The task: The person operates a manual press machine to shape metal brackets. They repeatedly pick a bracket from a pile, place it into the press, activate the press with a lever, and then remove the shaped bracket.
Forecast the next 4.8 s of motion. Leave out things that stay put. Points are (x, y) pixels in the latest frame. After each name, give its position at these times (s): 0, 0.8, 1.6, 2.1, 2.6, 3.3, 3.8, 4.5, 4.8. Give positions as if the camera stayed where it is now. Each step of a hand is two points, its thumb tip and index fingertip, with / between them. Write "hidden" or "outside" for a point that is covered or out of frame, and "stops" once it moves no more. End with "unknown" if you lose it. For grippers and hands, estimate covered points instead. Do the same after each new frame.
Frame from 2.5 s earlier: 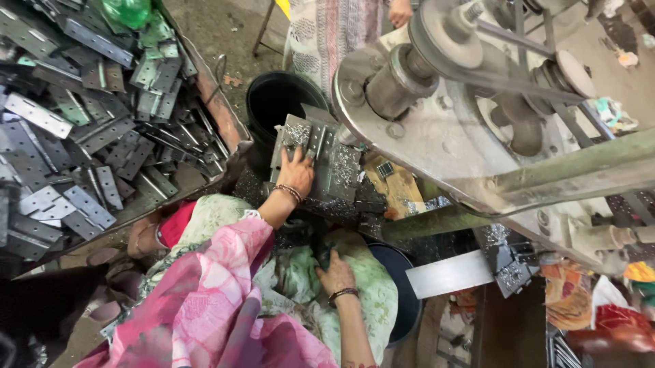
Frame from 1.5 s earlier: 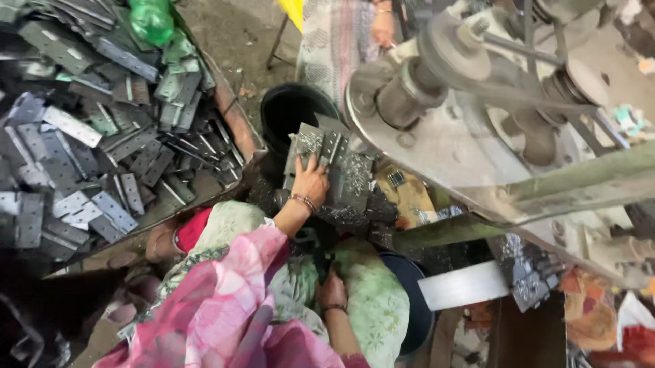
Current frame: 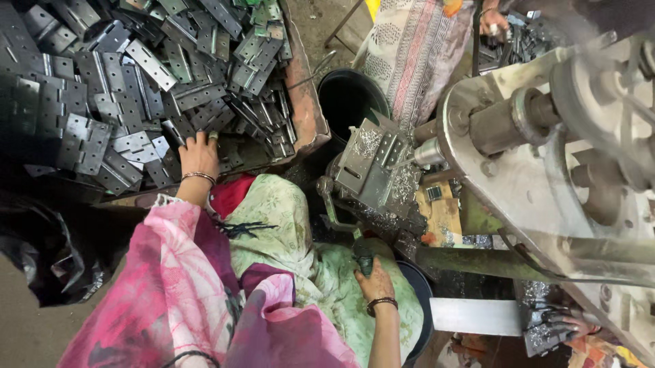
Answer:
press lever with dark grip: (363, 256) (361, 257) (354, 259) (354, 261) (342, 259) (340, 259) (343, 259) (346, 258) (339, 257)
steel hinge bracket: hidden (238, 136) (364, 187) (364, 182) (366, 175) (369, 169) (373, 159) (379, 155) (380, 152)
left hand: (212, 151)/(215, 134) (237, 153)/(240, 129) (354, 176)/(366, 155) (354, 206)/(351, 196) (354, 196)/(356, 185) (357, 195)/(356, 188) (359, 185)/(360, 174) (365, 174)/(365, 166) (366, 173)/(370, 162)
right hand: (356, 273)/(374, 258) (353, 273)/(369, 260) (342, 268)/(359, 261) (342, 269)/(359, 260) (330, 271)/(348, 260) (326, 270)/(345, 257) (334, 271)/(349, 262) (336, 270)/(354, 260) (326, 271)/(343, 262)

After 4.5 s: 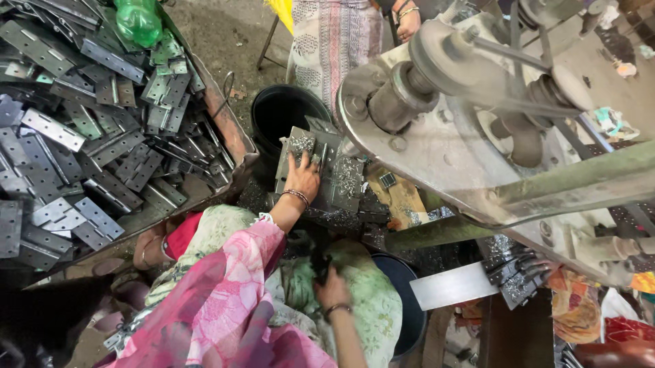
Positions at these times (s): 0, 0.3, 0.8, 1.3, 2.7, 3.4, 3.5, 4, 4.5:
press lever with dark grip: (321, 267) (316, 268) (317, 270) (321, 266) (334, 278) (324, 267) (323, 269) (319, 269) (313, 269)
steel hinge bracket: hidden hidden hidden hidden (324, 191) (316, 180) (317, 178) (317, 176) (321, 169)
left hand: (315, 179)/(314, 172) (316, 178)/(318, 166) (319, 167)/(318, 160) (319, 167)/(317, 161) (300, 182)/(301, 164) (316, 200)/(310, 194) (316, 198)/(310, 193) (311, 200)/(308, 193) (316, 190)/(313, 182)
right hand: (316, 281)/(332, 267) (308, 285)/(322, 271) (312, 284)/(327, 270) (315, 280)/(329, 266) (336, 210)/(344, 197) (319, 280)/(335, 252) (318, 285)/(334, 258) (313, 285)/(331, 259) (306, 284)/(324, 259)

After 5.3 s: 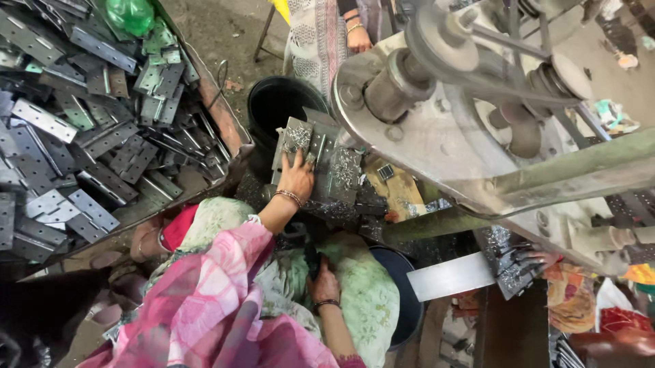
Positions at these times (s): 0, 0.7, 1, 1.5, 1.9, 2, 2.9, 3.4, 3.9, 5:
press lever with dark grip: (313, 261) (313, 259) (325, 257) (331, 249) (336, 251) (335, 251) (325, 253) (323, 257) (317, 259) (318, 261)
steel hinge bracket: hidden hidden hidden hidden hidden hidden (306, 181) (311, 174) (314, 169) (318, 157)
left hand: (310, 180)/(308, 173) (313, 169)/(311, 162) (307, 179)/(309, 164) (169, 186)/(160, 166) (150, 163)/(144, 146) (149, 168)/(147, 144) (303, 187)/(298, 175) (310, 201)/(313, 191) (317, 198)/(313, 195) (313, 184)/(310, 179)
right hand: (307, 277)/(324, 252) (307, 275)/(322, 251) (320, 272)/(333, 244) (331, 266)/(343, 238) (334, 269)/(346, 241) (334, 268)/(345, 241) (322, 269)/(335, 241) (317, 270)/(331, 242) (313, 275)/(328, 250) (315, 275)/(330, 250)

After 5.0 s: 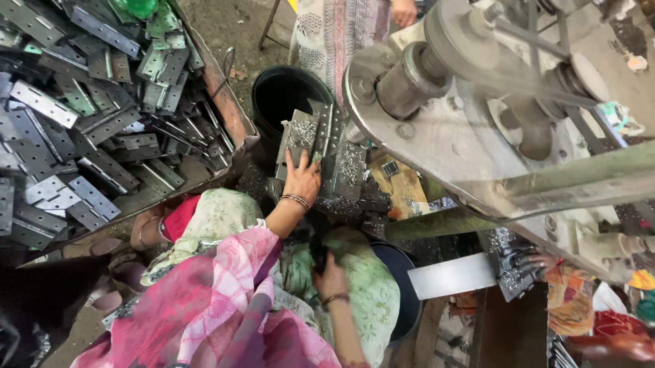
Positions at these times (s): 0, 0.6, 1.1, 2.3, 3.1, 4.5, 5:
press lever with dark grip: (319, 256) (327, 251) (317, 257) (324, 249) (338, 274) (314, 259) (321, 255)
steel hinge bracket: hidden hidden hidden (321, 174) (332, 195) (320, 162) (325, 150)
left hand: (317, 178)/(314, 172) (319, 169)/(316, 161) (319, 165)/(317, 159) (311, 203)/(306, 192) (314, 181)/(311, 176) (313, 188)/(309, 182) (316, 175)/(313, 170)
right hand: (316, 269)/(332, 245) (321, 267)/(337, 241) (311, 272)/(328, 247) (318, 264)/(334, 238) (344, 216)/(353, 206) (303, 273)/(321, 254) (314, 269)/(330, 254)

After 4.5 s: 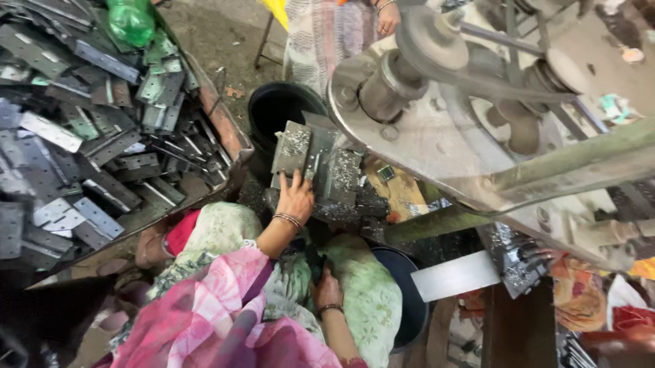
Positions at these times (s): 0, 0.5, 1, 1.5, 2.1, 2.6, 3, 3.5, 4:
press lever with dark grip: (317, 268) (324, 263) (328, 262) (318, 264) (321, 264) (328, 257) (318, 264) (336, 252) (338, 251)
steel hinge bracket: (316, 171) (320, 159) (321, 155) (322, 151) stops
left hand: (312, 197)/(308, 192) (314, 185)/(311, 179) (313, 181)/(311, 174) (315, 178)/(314, 166) (320, 175)/(317, 167) (317, 173)/(315, 164) (318, 171)/(317, 162) (227, 193)/(222, 174) (181, 199)/(152, 191)
right hand: (308, 283)/(325, 262) (318, 279)/(333, 262) (321, 275)/(337, 256) (310, 279)/(327, 259) (316, 280)/(333, 265) (325, 277)/(341, 258) (313, 280)/(330, 261) (334, 268)/(347, 255) (337, 270)/(351, 254)

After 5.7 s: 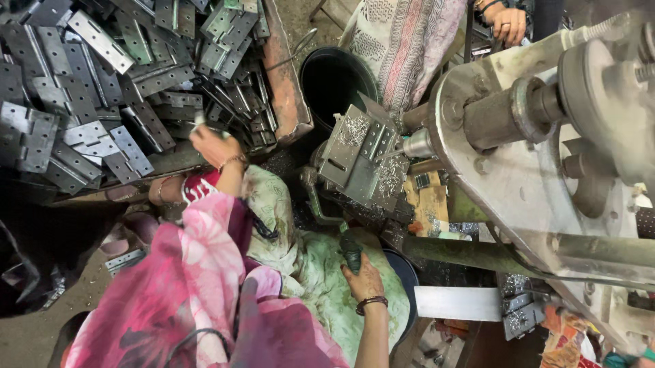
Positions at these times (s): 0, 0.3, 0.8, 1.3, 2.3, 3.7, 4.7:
press lever with dark grip: hidden (351, 252) (351, 250) (349, 249) (342, 245) (338, 248) (324, 249)
steel hinge bracket: hidden hidden hidden (199, 131) (221, 112) (350, 165) (354, 150)
left hand: (271, 171)/(262, 144) (231, 129)/(236, 113) (223, 145)/(226, 134) (210, 154)/(206, 125) (217, 124)/(217, 101) (342, 185)/(339, 175) (345, 169)/(345, 160)

